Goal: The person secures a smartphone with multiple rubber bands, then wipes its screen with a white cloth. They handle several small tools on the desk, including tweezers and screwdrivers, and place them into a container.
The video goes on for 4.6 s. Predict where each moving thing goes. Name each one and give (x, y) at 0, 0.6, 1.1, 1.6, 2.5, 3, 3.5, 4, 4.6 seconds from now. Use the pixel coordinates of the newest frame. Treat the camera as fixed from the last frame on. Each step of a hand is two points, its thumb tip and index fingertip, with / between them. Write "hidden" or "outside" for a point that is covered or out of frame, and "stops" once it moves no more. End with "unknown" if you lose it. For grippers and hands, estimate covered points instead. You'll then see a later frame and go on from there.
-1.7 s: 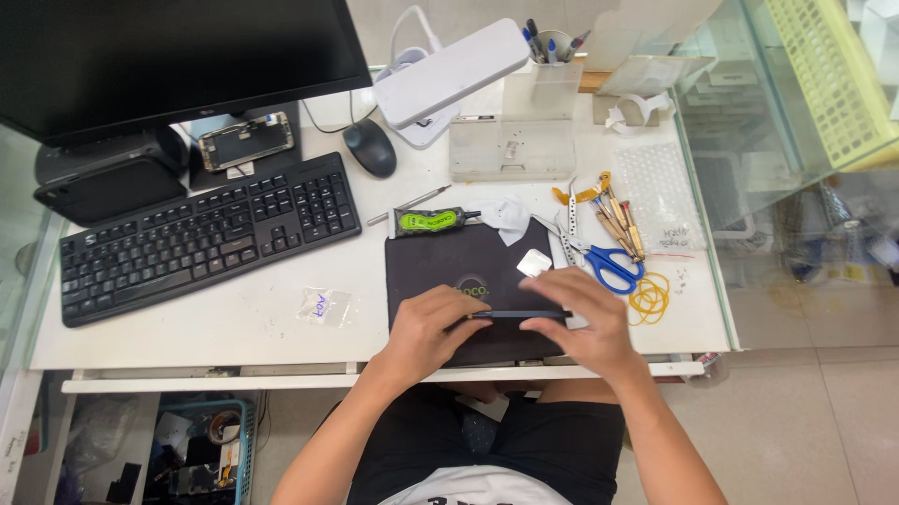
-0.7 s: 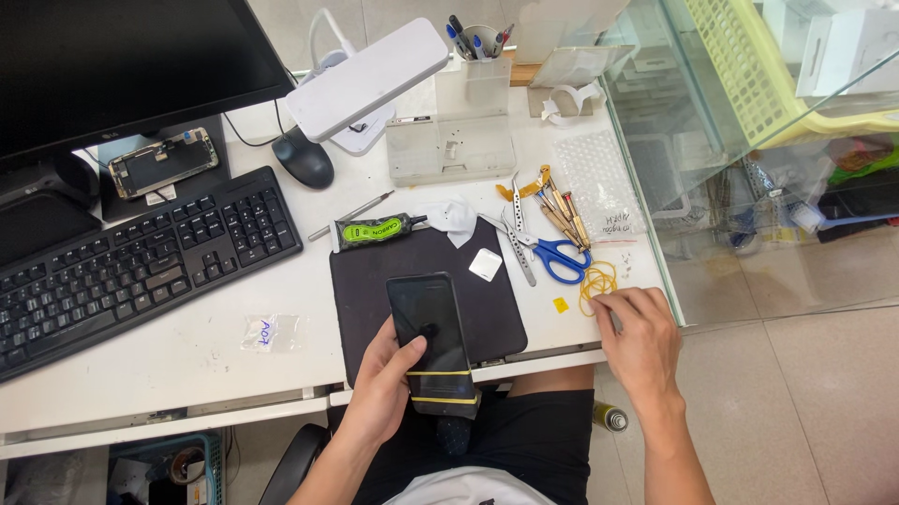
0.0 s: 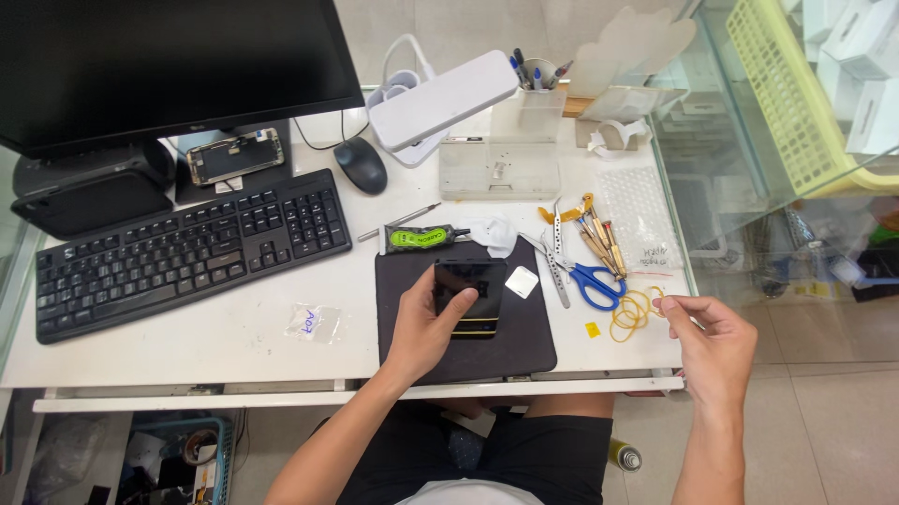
black smartphone: (471, 297) (470, 294) (467, 292) (466, 291) (472, 295) (480, 300) (497, 313) (502, 322) (515, 333)
yellow rubber band: (656, 302) (633, 297) (632, 295) hidden hidden (533, 322) (531, 319) (529, 315) (541, 323)
left hand: (473, 293)/(470, 281) (462, 278)/(460, 272) (464, 264)/(449, 272) (459, 266)/(446, 272) (470, 283)/(451, 288) (471, 292)/(465, 268) (489, 311)/(489, 300) (523, 330)/(522, 309) (523, 332)/(533, 318)
right hand: (665, 303)/(666, 298) (640, 300)/(646, 295) (640, 298)/(648, 289) (674, 297)/(680, 289) (452, 350)/(494, 280) (505, 335)/(523, 280) (554, 328)/(554, 284) (530, 328)/(524, 306) (543, 334)/(544, 317)

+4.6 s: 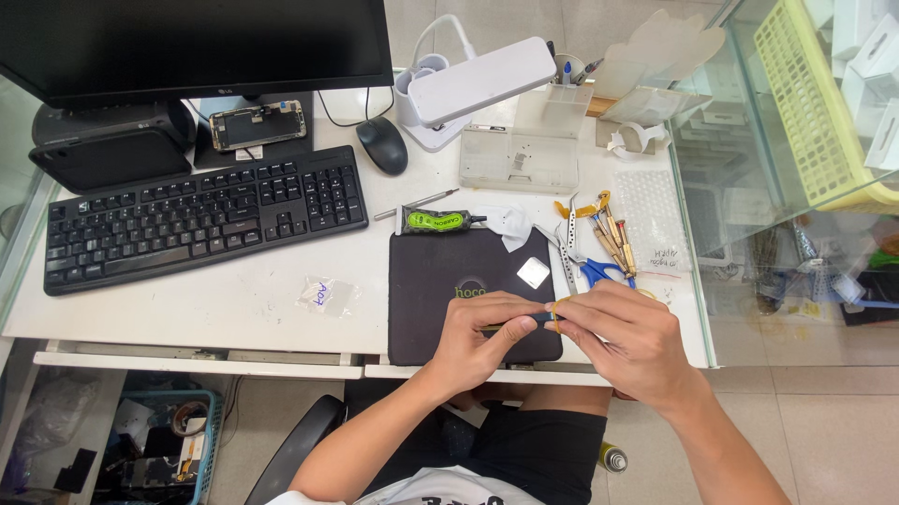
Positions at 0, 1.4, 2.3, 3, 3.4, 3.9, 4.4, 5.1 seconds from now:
black smartphone: (527, 320) (531, 336) (498, 305) (502, 314) (492, 317) (495, 312) (501, 314) (490, 306)
yellow rubber band: (553, 311) (535, 329) (536, 299) (529, 313) (540, 313) (515, 324) (534, 307) (515, 305)
left hand: (535, 319)/(545, 307) (535, 339)/(533, 324) (492, 307)/(490, 295) (493, 311)/(493, 295) (490, 309)/(488, 297) (513, 315)/(515, 305) (497, 307)/(497, 291) (485, 308)/(481, 296)
right hand: (555, 322)/(557, 305) (538, 352)/(533, 304) (610, 311)/(587, 266) (562, 318)/(555, 296) (671, 350)/(664, 360) (527, 354)/(501, 292) (588, 323)/(590, 310) (634, 272)/(622, 298)

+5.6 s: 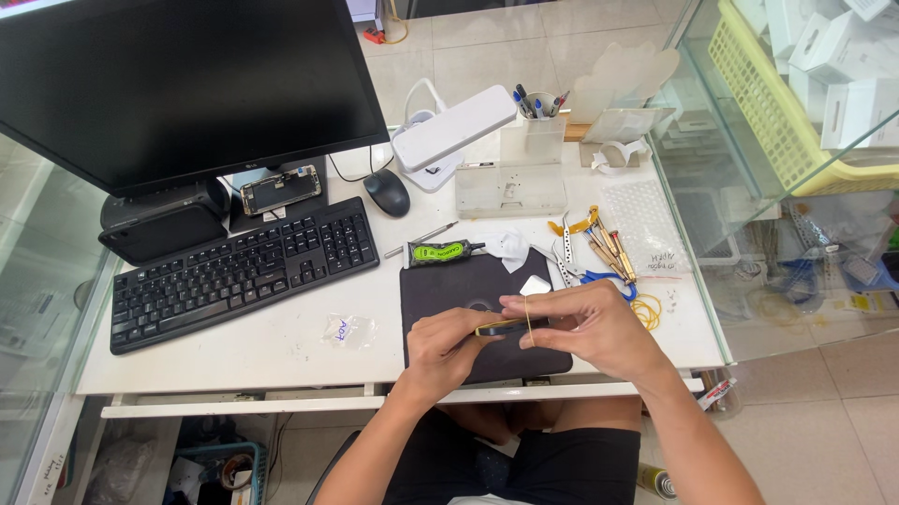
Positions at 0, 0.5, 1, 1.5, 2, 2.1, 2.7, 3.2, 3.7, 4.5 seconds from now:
black smartphone: (508, 328) (511, 327) (491, 288) (483, 288) (484, 288) (482, 288) (484, 287) (485, 287) (489, 284) (495, 300)
yellow rubber band: (527, 321) (514, 323) (486, 280) (484, 280) (484, 285) (482, 285) (484, 291) (485, 291) (487, 291) hidden
left hand: (491, 330)/(496, 318) (507, 326)/(513, 314) (489, 285)/(489, 276) (458, 282)/(456, 271) (460, 287)/(457, 278) (458, 289)/(457, 278) (459, 293)/(458, 283) (460, 297)/(459, 287) (470, 303)/(465, 283) (463, 309)/(462, 298)
right hand: (529, 340)/(513, 301) (526, 338)/(520, 321) (514, 283)/(512, 266) (512, 284)/(512, 266) (512, 286)/(512, 274) (509, 287)/(507, 275) (509, 292)/(505, 278) (510, 293)/(509, 280) (513, 292)/(512, 280) (520, 311)/(523, 282)

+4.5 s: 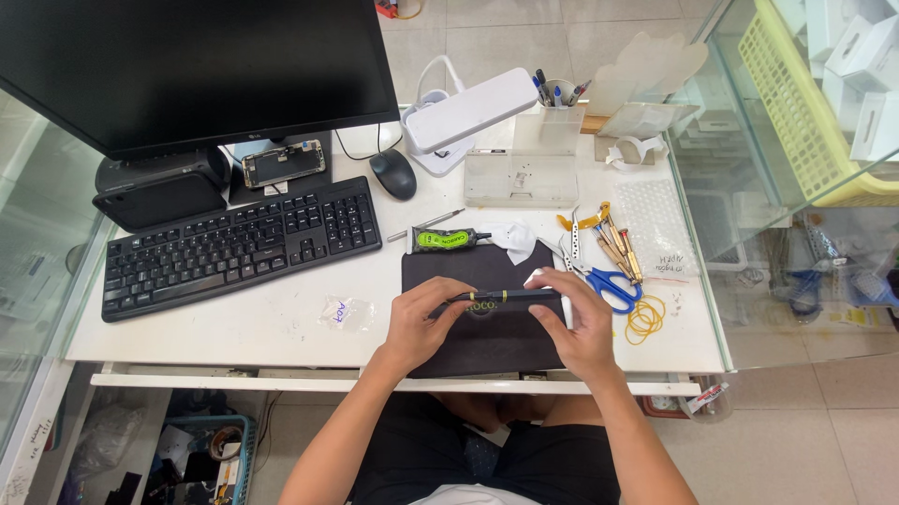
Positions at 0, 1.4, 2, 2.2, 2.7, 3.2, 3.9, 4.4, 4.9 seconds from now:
black smartphone: (503, 296) (478, 289) (490, 293) (488, 291) (489, 294) stops
yellow rubber band: hidden (493, 301) (494, 303) (488, 300) (488, 306) (487, 314) stops
right hand: (528, 309)/(534, 279) (528, 303)/(524, 291) (514, 292)/(514, 282) (510, 299)/(510, 285) (511, 305)/(514, 298) (511, 318)/(515, 309) (509, 324)/(512, 314) (513, 309)/(515, 295) (514, 308)/(515, 298)

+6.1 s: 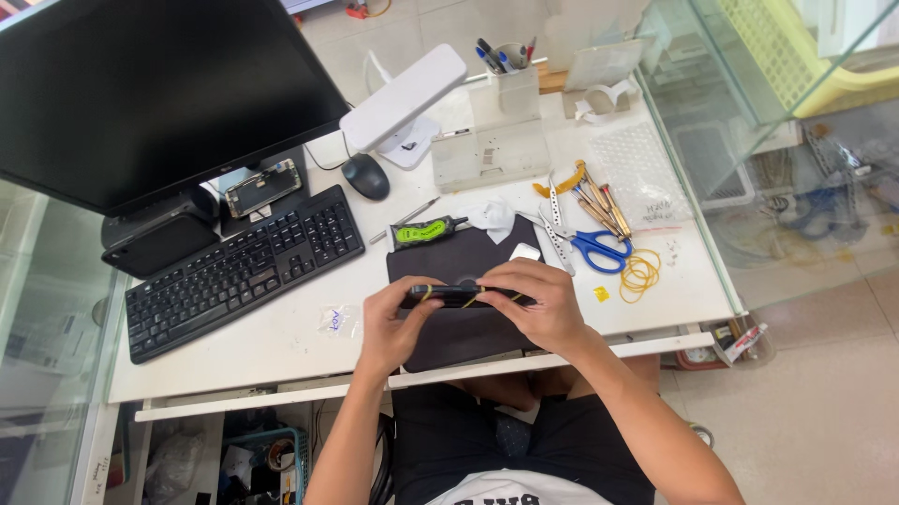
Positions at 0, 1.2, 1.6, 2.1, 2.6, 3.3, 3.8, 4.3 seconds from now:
black smartphone: (464, 296) (459, 295) (469, 272) (479, 281) (473, 274) (471, 275) (467, 277) (466, 282)
yellow rubber band: hidden (512, 297) (501, 298) (481, 299) (476, 295) (472, 296) (475, 295) hidden
left hand: (438, 303)/(438, 287) (440, 298)/(436, 293) (445, 300)/(438, 277) (454, 289)/(446, 282) (442, 266)/(438, 259) (445, 270)/(444, 263) (464, 273)/(461, 261) (467, 281)/(465, 269)
right hand: (480, 297)/(483, 282) (471, 296)/(471, 282) (499, 268)/(501, 253) (507, 292)/(507, 279) (500, 269)/(500, 247) (492, 263)/(498, 251) (525, 272)/(525, 247) (633, 274)/(635, 267)

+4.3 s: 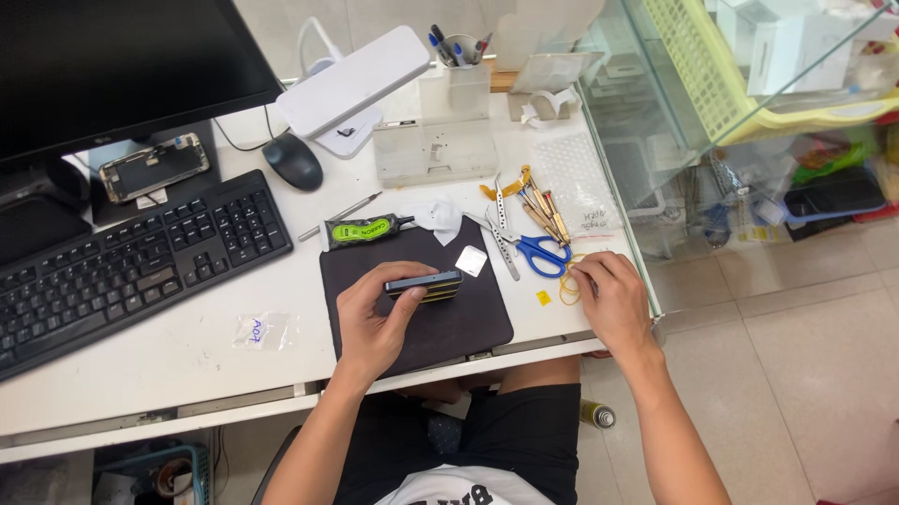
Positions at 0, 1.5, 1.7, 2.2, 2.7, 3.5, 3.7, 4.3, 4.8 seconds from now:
black smartphone: (424, 286) (415, 294) (420, 307) (436, 330) (435, 331) (410, 287) (408, 279) (407, 287) (425, 308)
yellow rubber band: hidden hidden hidden hidden hidden (451, 313) (450, 307) (442, 315) (419, 333)
yellow rubber band: hidden (555, 286) (531, 294) (470, 334) (454, 335) (438, 289) (433, 285) (424, 292) (435, 305)
left hand: (425, 285)/(423, 273) (427, 290)/(422, 274) (437, 308)/(428, 293) (445, 360)/(438, 341) (448, 359)/(440, 346) (352, 259)/(355, 251) (332, 249)/(342, 240) (335, 248)/(341, 242) (420, 282)/(421, 267)
right hand: (574, 273)/(576, 266) (579, 281)/(575, 269) (531, 307)/(539, 292) (463, 382)/(455, 316) (450, 383)/(441, 319) (514, 330)/(514, 337) (549, 336)/(556, 357) (503, 329)/(490, 289) (440, 333)/(437, 302)

